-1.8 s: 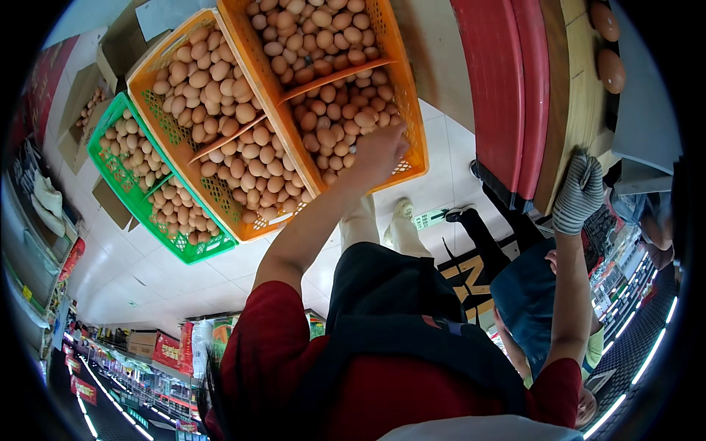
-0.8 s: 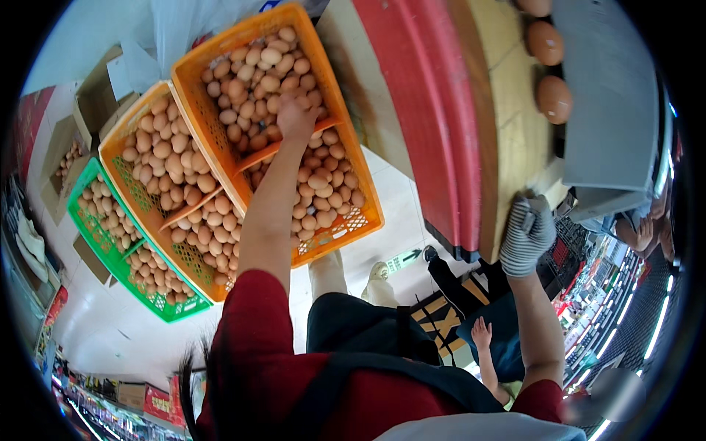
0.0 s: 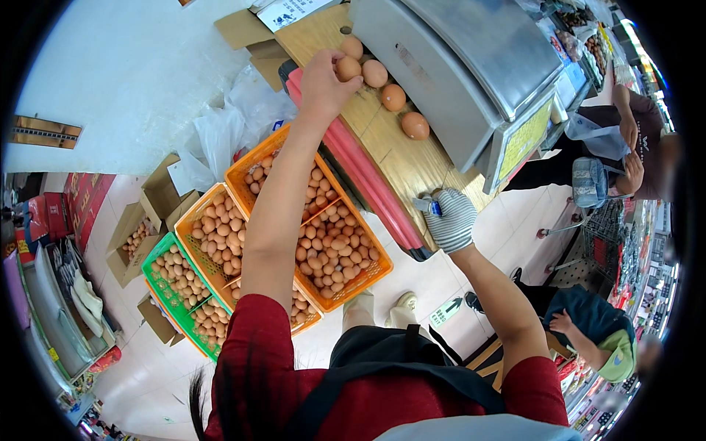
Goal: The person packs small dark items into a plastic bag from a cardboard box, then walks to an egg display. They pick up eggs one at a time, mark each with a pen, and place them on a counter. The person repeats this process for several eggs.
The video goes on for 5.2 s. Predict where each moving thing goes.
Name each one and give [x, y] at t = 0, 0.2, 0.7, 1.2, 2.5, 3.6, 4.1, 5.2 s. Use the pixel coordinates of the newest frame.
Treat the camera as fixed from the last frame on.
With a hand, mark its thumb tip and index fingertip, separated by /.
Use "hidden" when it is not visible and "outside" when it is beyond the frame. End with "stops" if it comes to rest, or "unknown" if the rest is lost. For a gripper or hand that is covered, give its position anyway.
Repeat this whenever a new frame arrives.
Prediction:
brown egg: hidden hidden hidden hidden hidden [354, 279] [409, 280] [408, 255]
blue utility knife: [428, 205] [428, 206] hidden hidden hidden hidden [443, 209] [443, 209]
left hand: [359, 79]/[338, 59] [356, 76]/[336, 57] [328, 235]/[327, 234] [289, 180]/[285, 181] [274, 171]/[281, 171] [370, 290]/[348, 269] [414, 311]/[388, 290] [410, 326]/[387, 310]
right hand: [422, 200]/[434, 204] [423, 201]/[433, 203] [440, 196]/[445, 200] [462, 196]/[466, 197] [467, 201]/[471, 202] [393, 232]/[409, 195] [390, 242]/[382, 251] [392, 268]/[379, 251]

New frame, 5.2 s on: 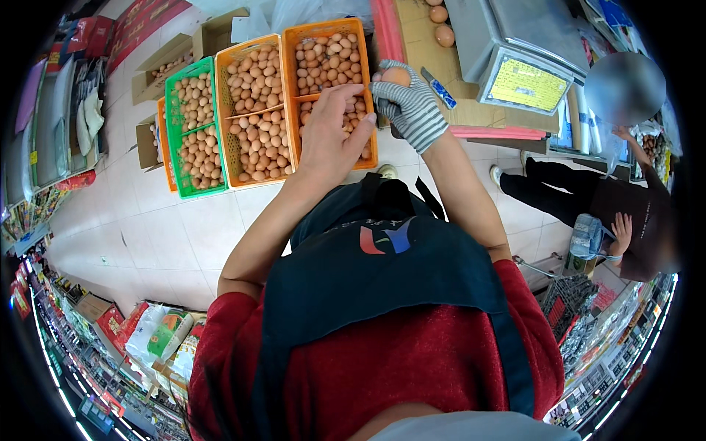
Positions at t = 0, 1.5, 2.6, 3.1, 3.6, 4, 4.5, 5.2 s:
brown egg: [395, 78] [406, 105] hidden hidden hidden hidden hidden hidden
left hand: [370, 119]/[360, 91] [381, 147]/[373, 112] [265, 135]/[254, 130] [311, 70]/[308, 63] [339, 55]/[336, 44] [324, 83]/[323, 73] [333, 59]/[339, 53] [326, 64]/[330, 55]
right hand: [379, 75]/[376, 69] [397, 97]/[390, 101] [418, 86]/[412, 67] [422, 91]/[417, 74] [421, 90]/[416, 79] [421, 91]/[418, 81] [420, 95]/[417, 85] [418, 88]/[412, 75]

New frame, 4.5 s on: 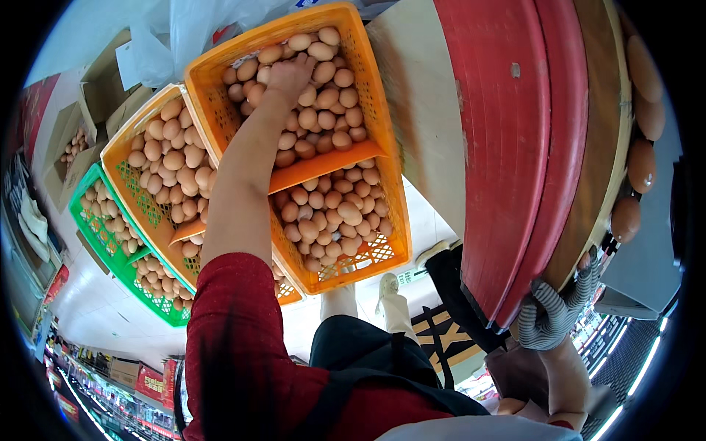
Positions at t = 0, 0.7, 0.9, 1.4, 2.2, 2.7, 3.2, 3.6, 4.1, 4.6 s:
brown egg: hidden hidden [298, 138] [458, 352] [652, 266] [670, 200] hidden hidden hidden hidden
left hand: [298, 78]/[306, 64] [298, 119]/[301, 95] [300, 158]/[295, 114] [458, 353]/[478, 334] [646, 277]/[656, 255] [667, 210]/[672, 190] unknown
right hand: [536, 298]/[539, 282] [537, 286]/[539, 270] [538, 284]/[542, 273] [536, 316]/[557, 298] [598, 257]/[599, 245] [653, 153]/[650, 137] unknown

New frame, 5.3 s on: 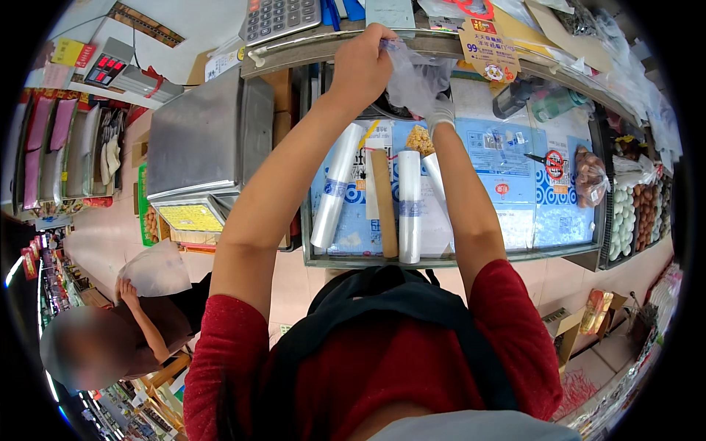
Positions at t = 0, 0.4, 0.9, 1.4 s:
pink cloth: [403, 114] [410, 125] [405, 136] [304, 233]
left hand: [381, 54]/[385, 41] [404, 33]/[401, 23] [403, 123]/[389, 93] [350, 263]/[305, 211]
right hand: [411, 89]/[416, 90] [419, 115]/[421, 109] [410, 120]/[403, 112] [318, 211]/[317, 207]

